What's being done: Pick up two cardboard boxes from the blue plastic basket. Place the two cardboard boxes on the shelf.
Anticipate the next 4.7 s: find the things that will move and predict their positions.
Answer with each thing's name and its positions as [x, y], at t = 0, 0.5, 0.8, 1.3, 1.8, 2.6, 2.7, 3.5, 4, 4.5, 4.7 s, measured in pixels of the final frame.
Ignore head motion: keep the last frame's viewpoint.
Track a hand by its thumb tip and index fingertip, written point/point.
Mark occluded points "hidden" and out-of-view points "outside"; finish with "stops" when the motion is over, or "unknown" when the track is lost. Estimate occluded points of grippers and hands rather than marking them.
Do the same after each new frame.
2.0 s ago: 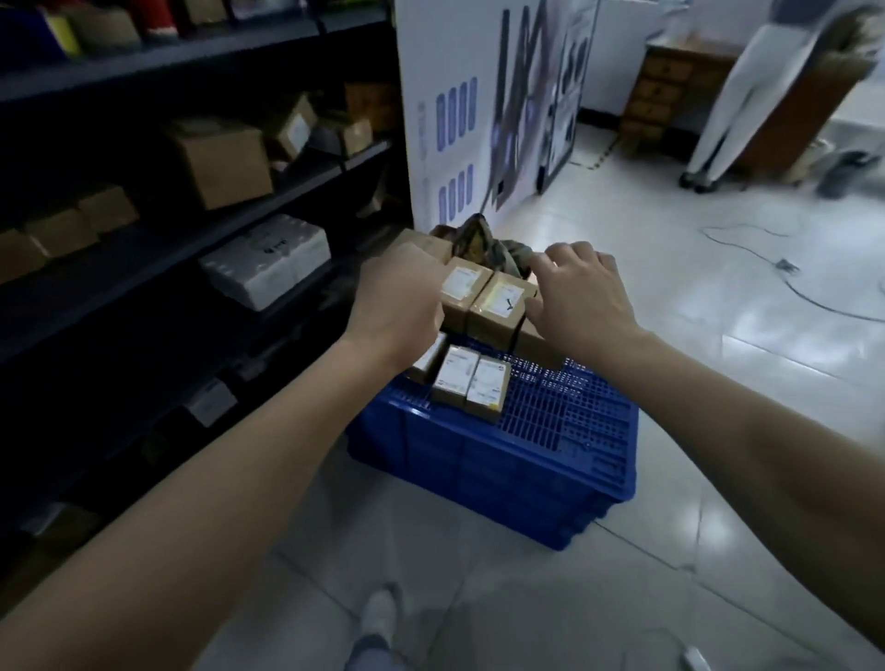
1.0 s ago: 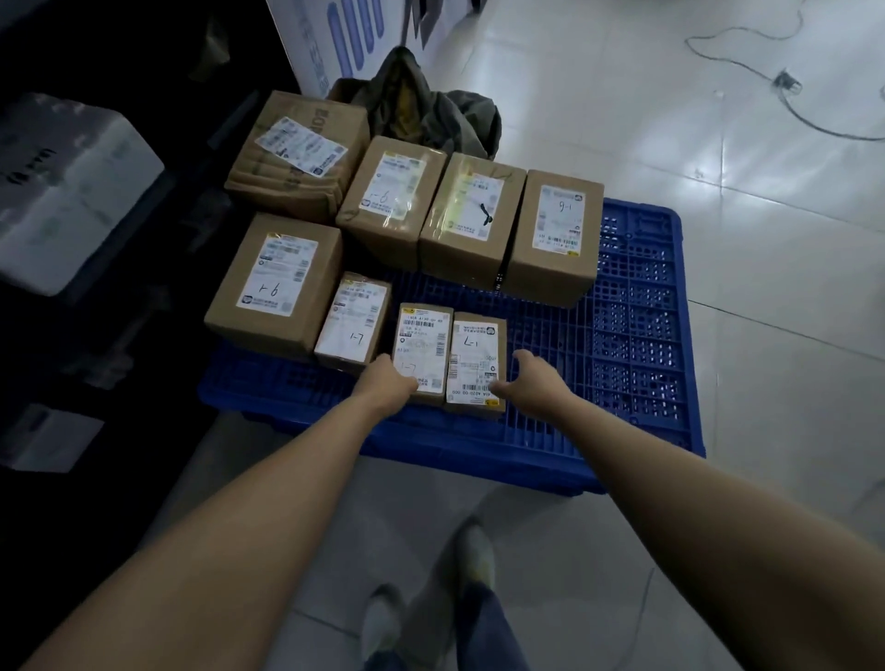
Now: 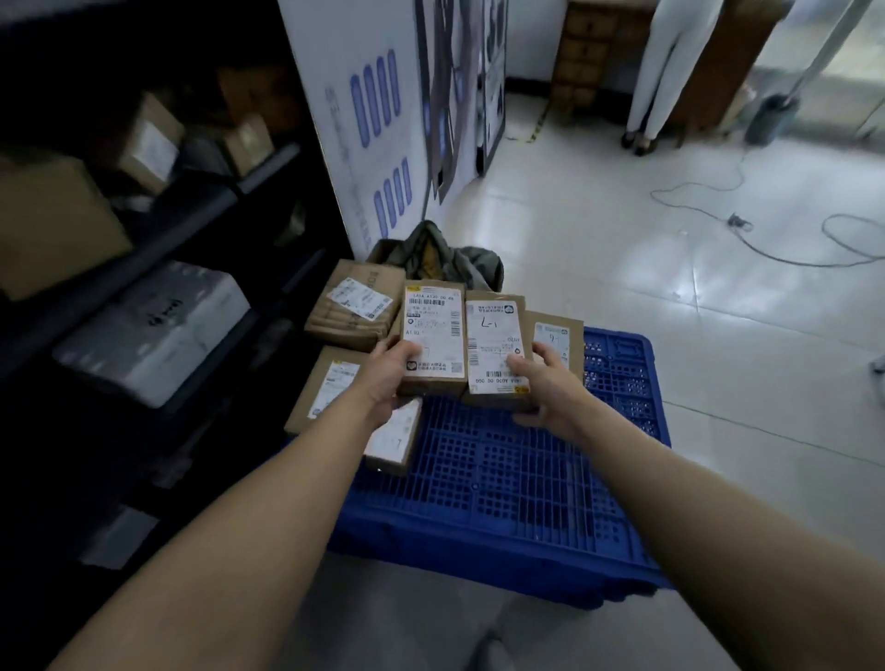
small narrow cardboard box with white label: [433, 336] outside hidden hidden hidden hidden hidden hidden hidden hidden hidden
small cardboard box marked 1-7: [495, 349] [185, 75] outside hidden hidden hidden hidden hidden hidden hidden hidden
left hand: [419, 351]/[415, 337] outside unknown
right hand: [505, 359]/[522, 343] [226, 138]/[251, 73] outside unknown

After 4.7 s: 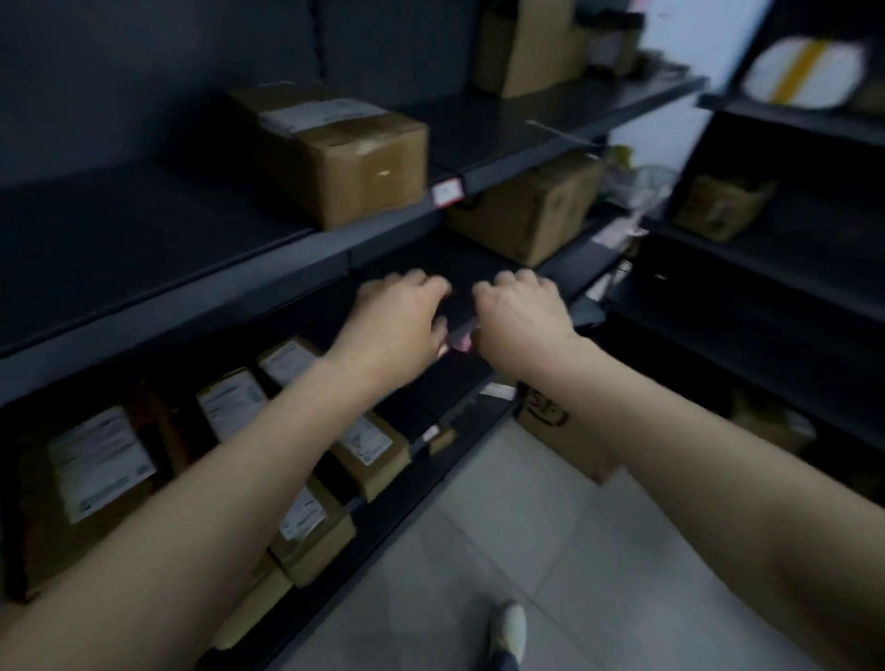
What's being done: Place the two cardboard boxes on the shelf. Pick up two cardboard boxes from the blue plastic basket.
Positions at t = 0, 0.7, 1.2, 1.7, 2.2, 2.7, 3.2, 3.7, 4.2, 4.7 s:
left hand: [445, 314]/[447, 286] outside unknown
right hand: [475, 323]/[479, 289] outside unknown

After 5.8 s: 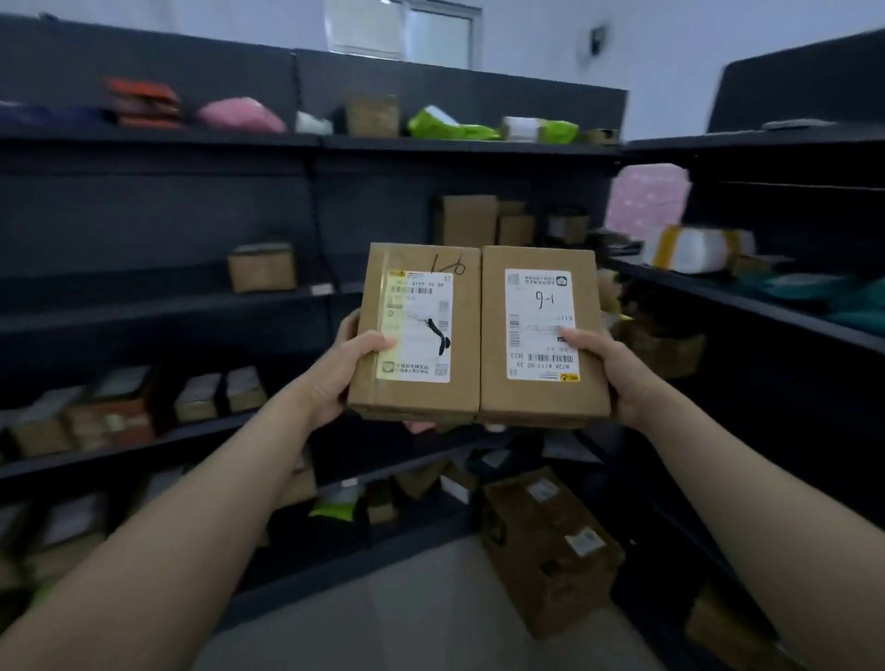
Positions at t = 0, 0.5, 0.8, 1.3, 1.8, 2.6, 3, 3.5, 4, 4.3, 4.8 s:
cardboard box with black scribble on label: [418, 332] [221, 297] [145, 287] [35, 267] [69, 255] [63, 265] [63, 265] hidden hidden hidden hidden
plain cardboard box marked 1-6: [542, 335] [327, 277] [262, 258] [148, 243] [155, 244] [111, 246] [111, 246] hidden hidden hidden hidden
left hand: [394, 342]/[376, 313] [202, 308]/[176, 288] [127, 298]/[92, 285] [11, 271]/outside [49, 245]/[55, 256] [44, 221]/[40, 218] [160, 231]/[173, 215] [345, 266]/[365, 246] unknown
right hand: [558, 335]/[555, 325] [339, 277]/[338, 264] [276, 258]/[276, 241] [164, 240]/[177, 238] [164, 229]/[179, 245] [157, 219]/[166, 224] [181, 241]/[200, 227] [366, 286]/[393, 261] unknown

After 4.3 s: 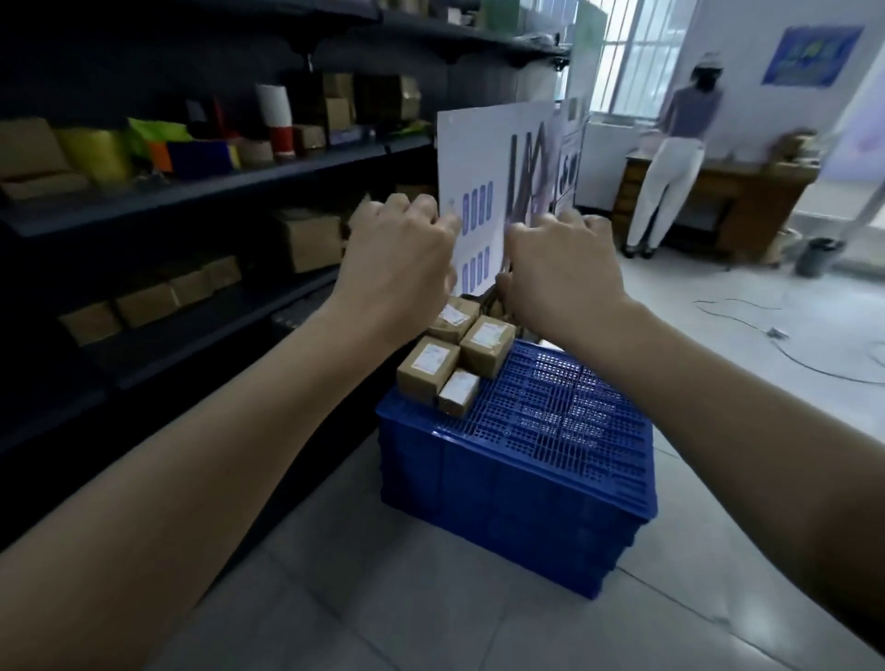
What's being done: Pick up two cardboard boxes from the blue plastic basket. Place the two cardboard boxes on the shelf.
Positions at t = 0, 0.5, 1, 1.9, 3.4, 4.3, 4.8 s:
wide cardboard box marked 1-6: [427, 368] [427, 368] [427, 368] [428, 363] [324, 172] outside hidden
small taped cardboard box marked 1-7: [458, 393] [458, 393] [458, 393] [459, 389] [383, 195] outside hidden
left hand: [450, 248]/[447, 207] [408, 267]/[405, 257] [418, 289]/[414, 284] [418, 367]/[407, 366] [314, 181]/[304, 177] unknown
right hand: [509, 264]/[519, 244] [456, 273]/[469, 266] [456, 296]/[466, 294] [460, 377]/[463, 393] [389, 189]/[390, 187] outside unknown

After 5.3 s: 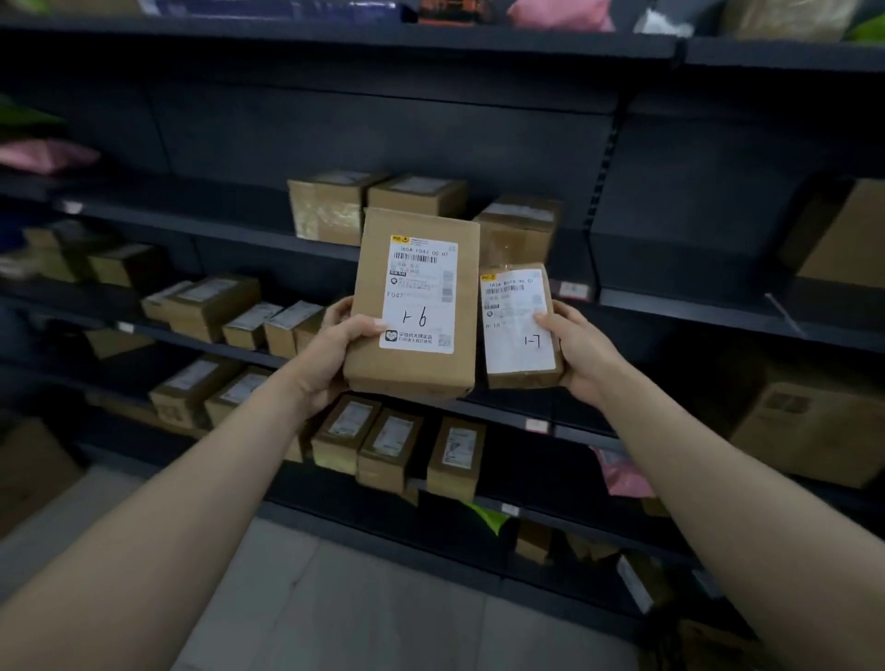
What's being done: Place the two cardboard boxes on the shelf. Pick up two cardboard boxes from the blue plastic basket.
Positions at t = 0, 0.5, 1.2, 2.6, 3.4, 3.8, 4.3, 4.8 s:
wide cardboard box marked 1-6: [413, 303] [308, 230] [178, 168] [216, 173] hidden hidden hidden hidden
small taped cardboard box marked 1-7: [519, 327] [407, 240] [284, 159] [385, 253] [492, 374] [486, 377] hidden hidden
left hand: [388, 325]/[372, 301] [279, 251]/[276, 237] [154, 178]/[164, 181] [325, 203]/[336, 198] [446, 313]/[458, 312] [445, 318]/[458, 315] [482, 322]/[502, 323] [686, 664]/outside
right hand: [537, 317]/[540, 303] [418, 230]/[429, 220] [290, 150]/[305, 144] [388, 238]/[393, 239] [495, 366]/[500, 376] [492, 374]/[495, 385] [526, 355]/[539, 353] outside

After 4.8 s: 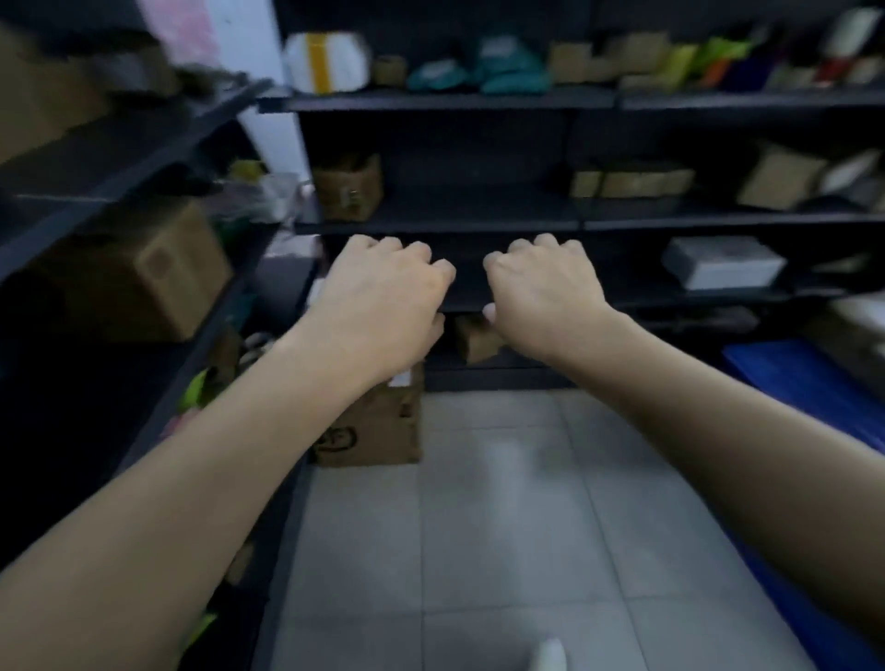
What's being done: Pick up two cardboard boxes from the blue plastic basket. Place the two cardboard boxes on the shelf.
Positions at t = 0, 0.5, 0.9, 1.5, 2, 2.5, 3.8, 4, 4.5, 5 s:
crumpled printed cardboard box with slanted label: hidden [874, 322] [874, 322] [874, 322] [874, 322] [875, 319] outside [873, 103] [615, 113] [476, 234]
cardboard box with yellowish label marked 1-6: hidden hidden outside outside outside outside outside outside [630, 129] [437, 222]
left hand: [453, 304]/[447, 268] [871, 245]/[866, 224] outside outside outside [872, 312]/[858, 314] outside [852, 93]/[837, 109] [614, 113]/[569, 129] [525, 237]/[437, 264]
right hand: [491, 293]/[495, 275] outside outside outside outside outside outside outside [663, 115]/[646, 110] [472, 196]/[443, 196]

